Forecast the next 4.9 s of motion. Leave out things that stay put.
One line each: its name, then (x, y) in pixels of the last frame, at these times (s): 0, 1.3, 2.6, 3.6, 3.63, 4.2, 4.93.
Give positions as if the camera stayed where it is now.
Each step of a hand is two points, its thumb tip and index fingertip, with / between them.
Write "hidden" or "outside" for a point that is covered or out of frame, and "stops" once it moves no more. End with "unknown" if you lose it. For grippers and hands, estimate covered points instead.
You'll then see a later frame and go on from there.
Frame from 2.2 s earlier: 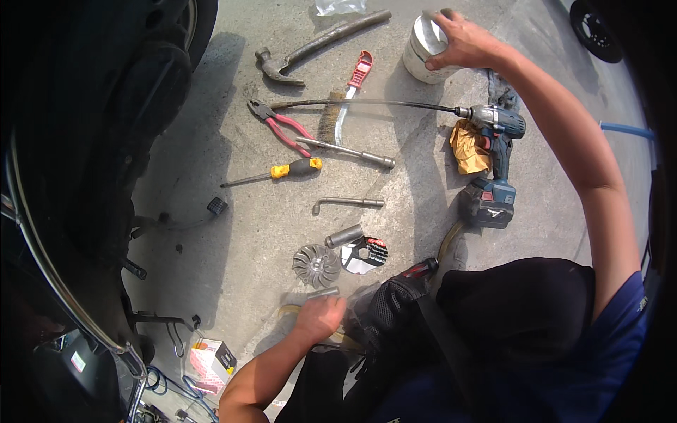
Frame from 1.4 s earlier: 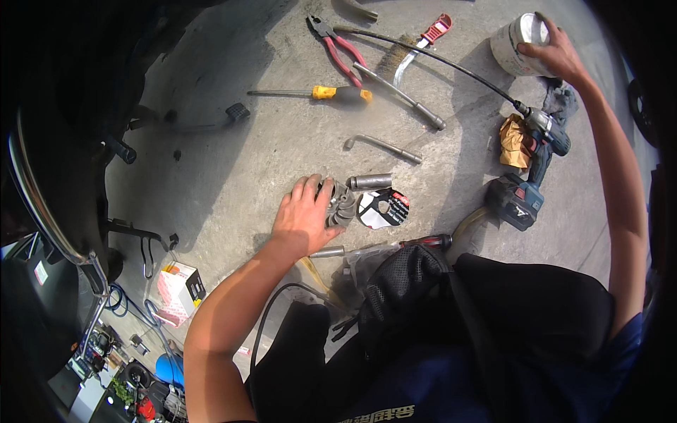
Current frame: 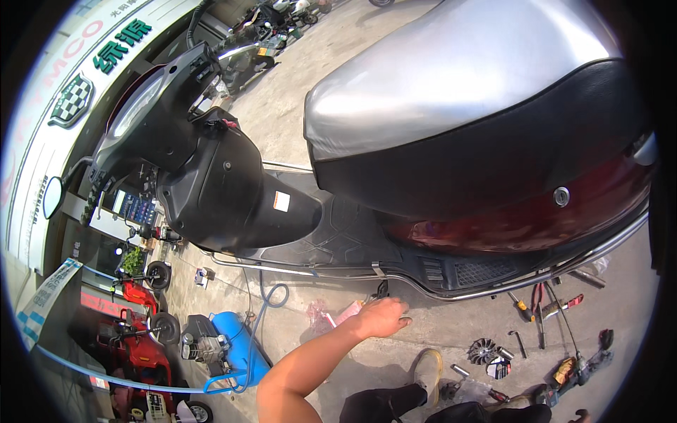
dark red scooter with silver seat: (391, 196) (301, 201) (288, 201) (283, 177) (284, 177) (296, 187) (297, 187)
left hand: (406, 319)/(398, 312) (116, 210)/(120, 206) (120, 210)/(120, 206) (116, 212)/(115, 209) (116, 212)/(115, 209) (115, 214)/(114, 208) (114, 214)/(111, 216)

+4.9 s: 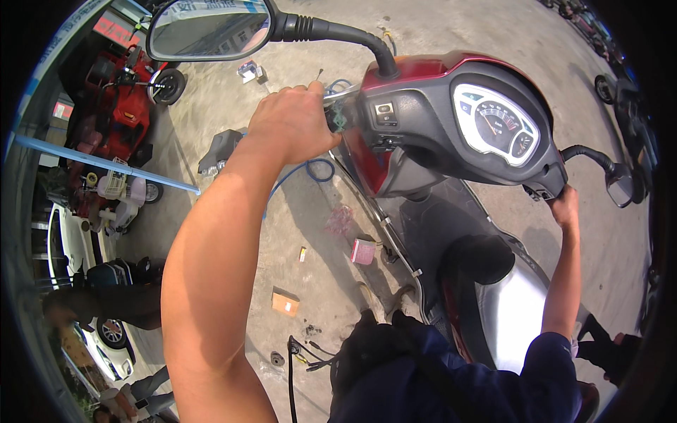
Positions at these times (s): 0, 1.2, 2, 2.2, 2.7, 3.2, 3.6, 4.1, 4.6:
dark red scooter with silver seat: (450, 222) (452, 227) (462, 228) (462, 226) (481, 242) (486, 269) (477, 284) (481, 245) (481, 245)
left hand: (335, 136)/(309, 105) (329, 134)/(314, 89) (327, 129)/(312, 92) (324, 132)/(312, 87) (320, 132)/(306, 103) (316, 120)/(308, 84) (322, 108)/(309, 77) (340, 156)/(340, 115) (356, 190)/(348, 160)
right hand: (548, 194)/(553, 190) (555, 194)/(561, 185) (551, 191)/(559, 188) (553, 192)/(561, 187) (543, 194)/(551, 188) (489, 290)/(509, 285) (361, 410)/(363, 415) (335, 412)/(337, 414) (312, 419)/(310, 418)

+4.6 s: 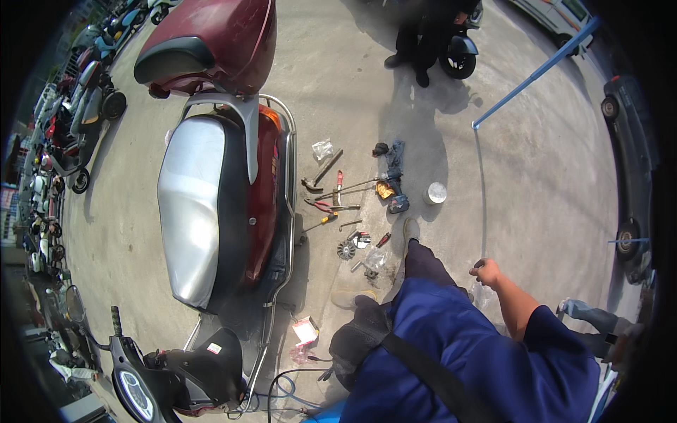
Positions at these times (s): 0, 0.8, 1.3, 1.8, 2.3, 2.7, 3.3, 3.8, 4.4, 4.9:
left hand: (216, 422)/outside (326, 266)/(319, 272) (321, 166)/(316, 176) (440, 177)/(441, 179) (440, 156)/(440, 159) (450, 159)/(449, 160) (417, 142)/(417, 142) (381, 131)/(383, 128) (337, 107)/(339, 106) (304, 116)/(305, 116)
right hand: (471, 271)/(475, 270) (439, 117)/(439, 119) (354, 7)/(355, 11) outside (173, 2)/(158, 2) (162, 164)/(150, 179) (152, 337)/(141, 334) (145, 343)/(139, 339) (148, 345)/(140, 341) (244, 307)/(242, 321)

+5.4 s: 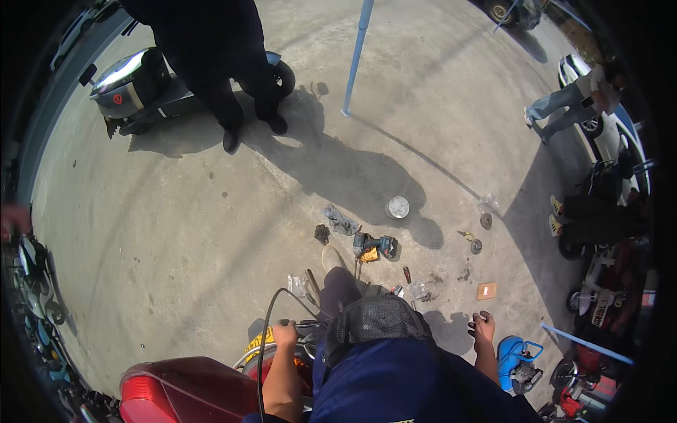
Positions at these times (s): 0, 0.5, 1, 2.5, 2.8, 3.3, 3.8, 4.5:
yellow and black screwdriver: (364, 316) (364, 316) (364, 316) (364, 316) (364, 316) (370, 317) (315, 311) (302, 331)
left hand: (294, 323)/(291, 323) (295, 323)/(297, 325) (323, 285)/(326, 289) (337, 291)/(342, 291) (362, 306)/(368, 310) (371, 308)/(373, 315) (321, 304)/(320, 307) (302, 333)/(303, 340)
right hand: (474, 315)/(479, 312) (399, 166)/(404, 159) (250, 129)/(253, 129) (322, 277)/(323, 280) (317, 277)/(319, 282) (303, 289)/(300, 291) (310, 300)/(312, 298) (305, 324)/(305, 328)

